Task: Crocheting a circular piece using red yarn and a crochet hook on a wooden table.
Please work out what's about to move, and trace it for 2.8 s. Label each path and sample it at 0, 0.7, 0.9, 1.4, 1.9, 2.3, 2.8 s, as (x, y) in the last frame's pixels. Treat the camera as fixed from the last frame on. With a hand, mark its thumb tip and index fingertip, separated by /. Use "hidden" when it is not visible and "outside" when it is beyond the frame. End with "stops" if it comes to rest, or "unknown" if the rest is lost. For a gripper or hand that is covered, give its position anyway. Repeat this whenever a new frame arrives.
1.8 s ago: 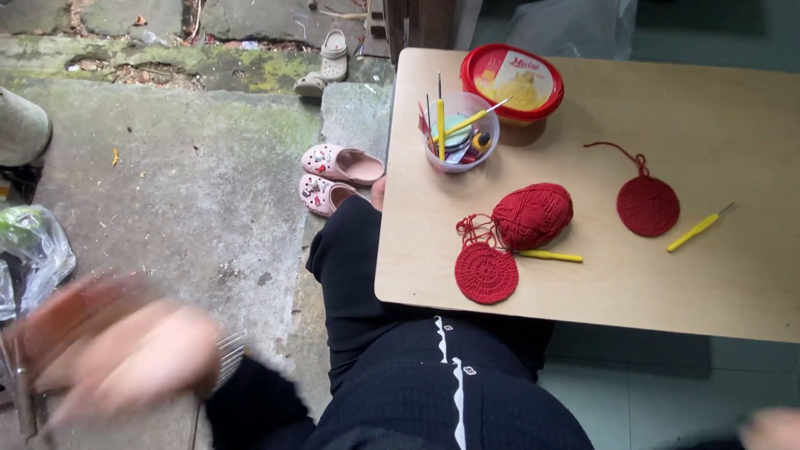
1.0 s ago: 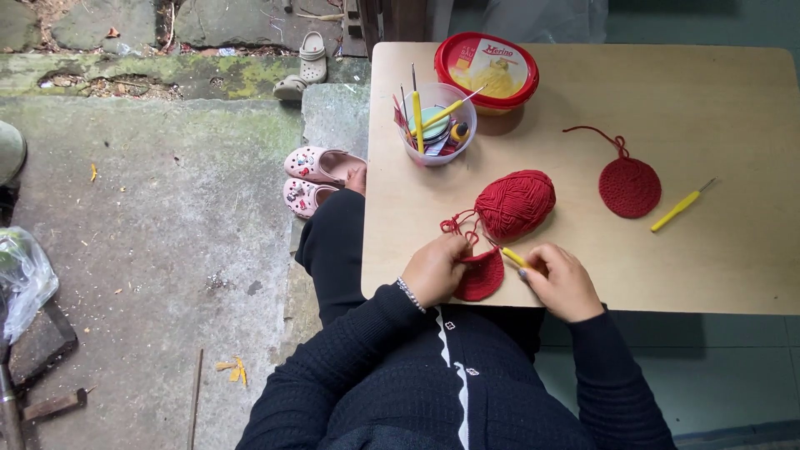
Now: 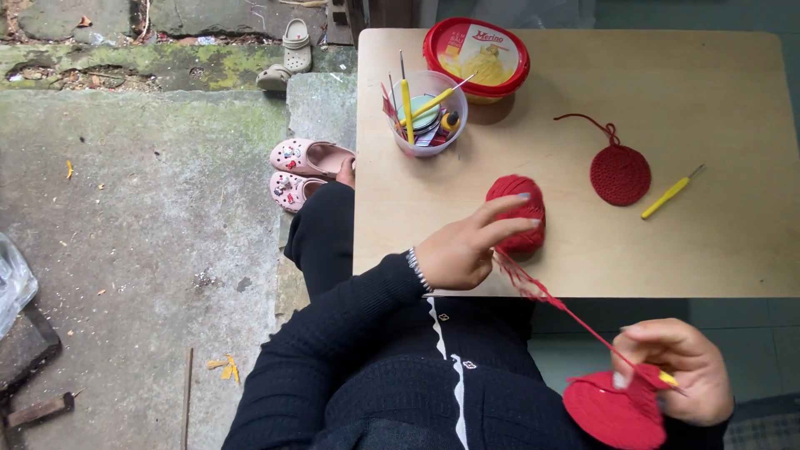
red crocheted circle: (616, 406) (690, 323) (678, 317) (676, 329) (650, 305) (611, 286) (681, 308)
yellow-handled crochet hook: (666, 379) (752, 289) (731, 281) (728, 287) (692, 270) (642, 250) (724, 274)
ball of red yarn: (515, 214) (493, 146) (513, 147) stops
left hand: (480, 252)/(533, 224) (497, 171)/(494, 172) (488, 236)/(496, 236) (554, 236)/(590, 238) (535, 217)/(566, 205) (494, 191)/(507, 178) (444, 176)/(455, 178)
right hand: (658, 396)/(632, 334) (741, 312)/(691, 292) (732, 333)/(677, 282) (714, 311)/(670, 291) (701, 314)/(644, 274) (641, 267)/(601, 257) (738, 324)/(675, 275)

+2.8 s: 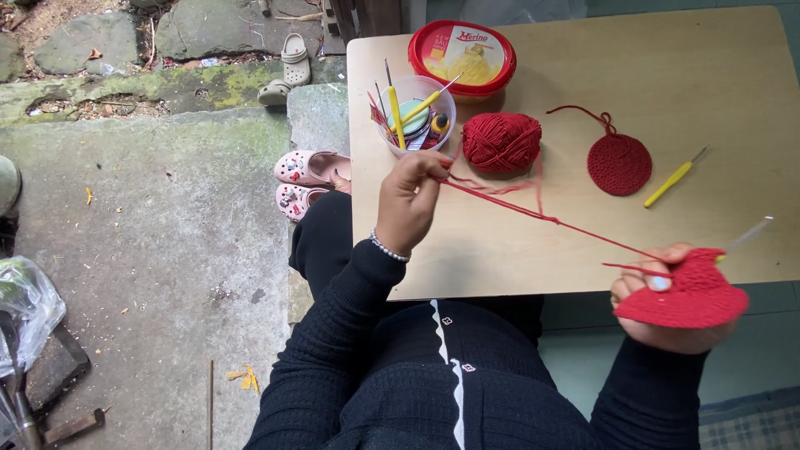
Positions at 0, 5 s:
ball of red yarn: (501, 143) (462, 146)
left hand: (434, 177)/(444, 178) (510, 218)/(531, 180)
right hand: (740, 308)/(674, 262) (799, 302)/outside

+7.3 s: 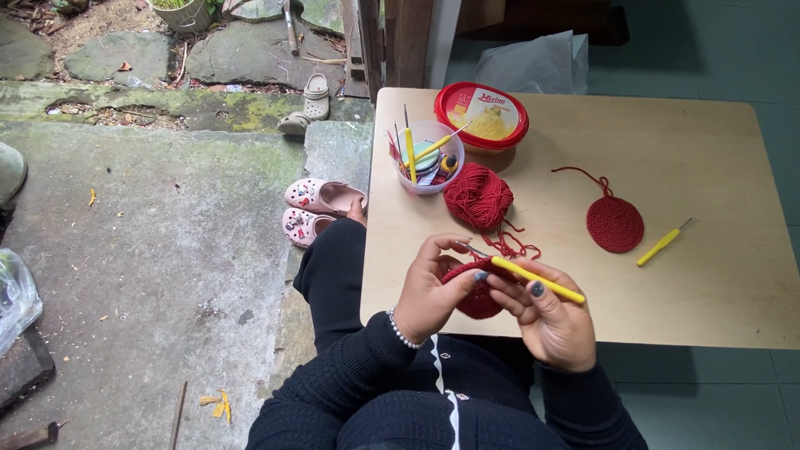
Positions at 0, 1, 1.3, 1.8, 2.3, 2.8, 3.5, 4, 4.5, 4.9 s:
red crocheted circle: (478, 290) (485, 293) (494, 290) (508, 302) (495, 297) (486, 284) (489, 294) (478, 310) (472, 325) (486, 297)
yellow-handled crochet hook: (525, 275) (536, 273) (553, 275) (559, 295) (541, 299) (523, 293) (543, 305) (539, 342) (509, 359) (540, 306)
left hand: (477, 274)/(466, 244) (490, 292)/(480, 221) (488, 308)/(478, 223) (496, 327)/(516, 295) (477, 300)/(500, 263) (475, 290)/(478, 241) (489, 296)/(490, 228) (492, 317)/(499, 254) (459, 347)/(485, 266) (501, 336)/(472, 220)
right hand: (533, 285)/(519, 263) (546, 280)/(533, 260) (562, 280)/(550, 259) (569, 304)/(554, 283) (550, 312)/(536, 287) (527, 309)/(515, 279) (550, 323)/(537, 290) (541, 366)/(532, 331) (513, 383)/(500, 350) (543, 320)/(533, 289)

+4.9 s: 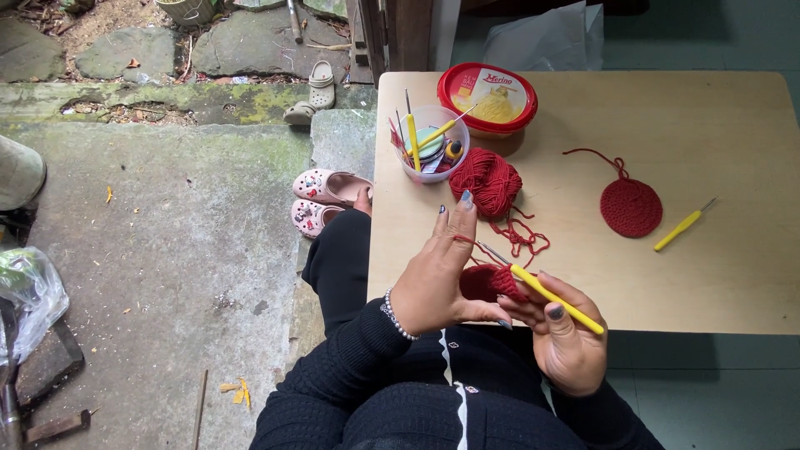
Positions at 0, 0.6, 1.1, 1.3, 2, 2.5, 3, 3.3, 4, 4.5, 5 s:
red crocheted circle: (491, 284) (487, 278) (490, 274) (488, 282) (463, 292) (485, 279) (486, 276) (489, 292) (489, 292) (496, 305) (497, 311)
yellow-handled crochet hook: (548, 292) (535, 278) (551, 282) (543, 284) (493, 249) (533, 260) (549, 278) (542, 285) (543, 280) (553, 278) (544, 274)
left hand: (506, 323)/(475, 206) (497, 279)/(453, 200) (507, 287)/(501, 235) (498, 278)/(495, 229) (460, 245)/(459, 232) (489, 254)/(491, 241) (500, 267)/(500, 228) (502, 273)/(495, 215) (500, 269)/(492, 213) (500, 278)/(497, 219) (501, 280)/(504, 228)
right hand: (550, 307)/(540, 275) (550, 287)/(534, 266) (539, 278)/(532, 261) (526, 279)/(523, 261) (474, 288)/(457, 287) (534, 298)/(535, 228) (547, 281)/(542, 268) (524, 274)/(526, 266) (515, 272)/(525, 255) (529, 278)/(536, 261) (526, 272)/(526, 256)

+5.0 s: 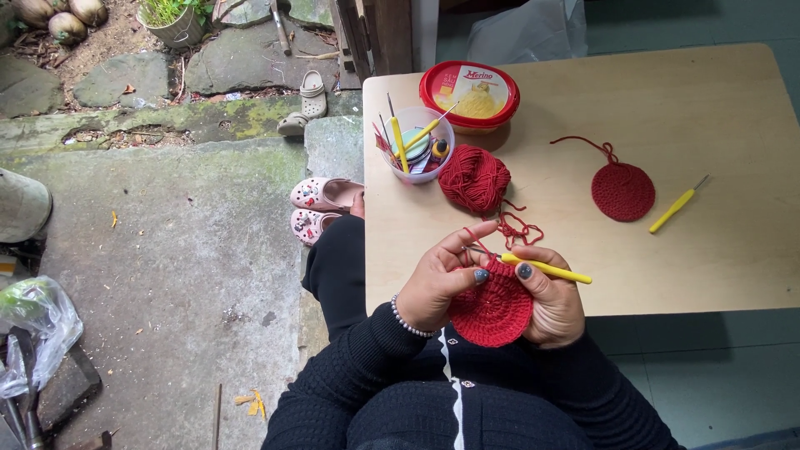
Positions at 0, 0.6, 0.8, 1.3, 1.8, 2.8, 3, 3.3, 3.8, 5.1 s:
red crocheted circle: (490, 307) (487, 307) (487, 308) (477, 219) (476, 171) (480, 203) (481, 204) (487, 200) (491, 206) (495, 205)
yellow-handled crochet hook: (535, 266) (531, 271) (529, 269) (530, 191) (545, 141) (518, 148) (529, 156) (532, 155) (523, 146) (525, 144)
left hand: (490, 276)/(491, 224) (487, 278)/(488, 225) (487, 278)/(491, 226) (472, 219)/(467, 145) (462, 177)/(455, 106) (464, 178)/(453, 117) (461, 174)/(457, 115) (460, 173)/(466, 117) (474, 171)/(477, 141) (470, 167)/(476, 146)
right hand: (518, 266)/(517, 250) (511, 273)/(512, 255) (511, 272)/(509, 256) (509, 199)/(510, 177) (532, 146)/(525, 124) (489, 184)/(487, 121) (492, 193)/(487, 121) (499, 185)/(493, 134) (499, 156)/(499, 140) (515, 184)/(508, 168)

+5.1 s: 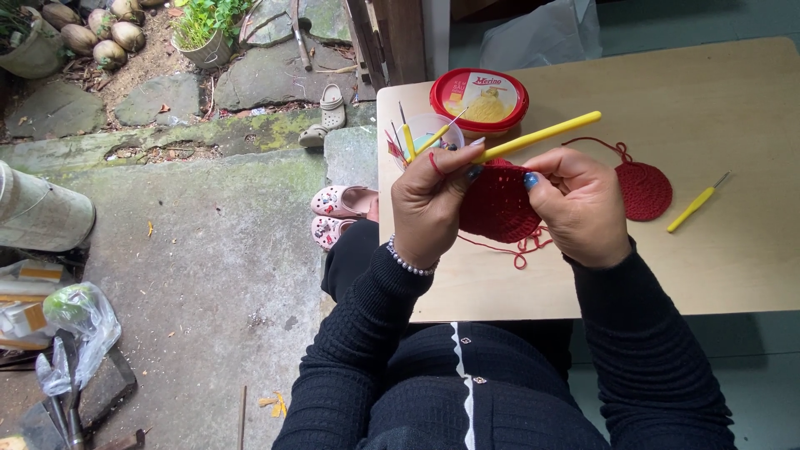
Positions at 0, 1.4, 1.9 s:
left hand: (473, 165)/(478, 144) (478, 178)/(503, 161) (481, 175)/(502, 161)

